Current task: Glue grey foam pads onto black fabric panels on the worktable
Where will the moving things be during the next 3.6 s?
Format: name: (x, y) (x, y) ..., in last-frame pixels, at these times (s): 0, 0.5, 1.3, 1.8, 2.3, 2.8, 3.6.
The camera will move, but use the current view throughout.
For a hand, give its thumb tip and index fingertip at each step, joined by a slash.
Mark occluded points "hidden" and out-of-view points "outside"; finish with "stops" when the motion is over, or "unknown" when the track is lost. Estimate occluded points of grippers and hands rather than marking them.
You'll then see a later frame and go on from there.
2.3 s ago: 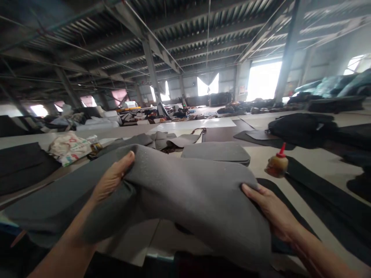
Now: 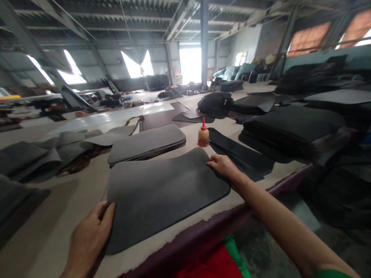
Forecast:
grey foam pad: (165, 194) (166, 195) (163, 197) (166, 196) (157, 195) stops
left hand: (112, 203)/(111, 206) (114, 205)/(113, 209) (116, 205)/(116, 210) (121, 207)/(119, 210) (121, 196)/(120, 195) (158, 186)/(157, 176) (160, 185)/(155, 175)

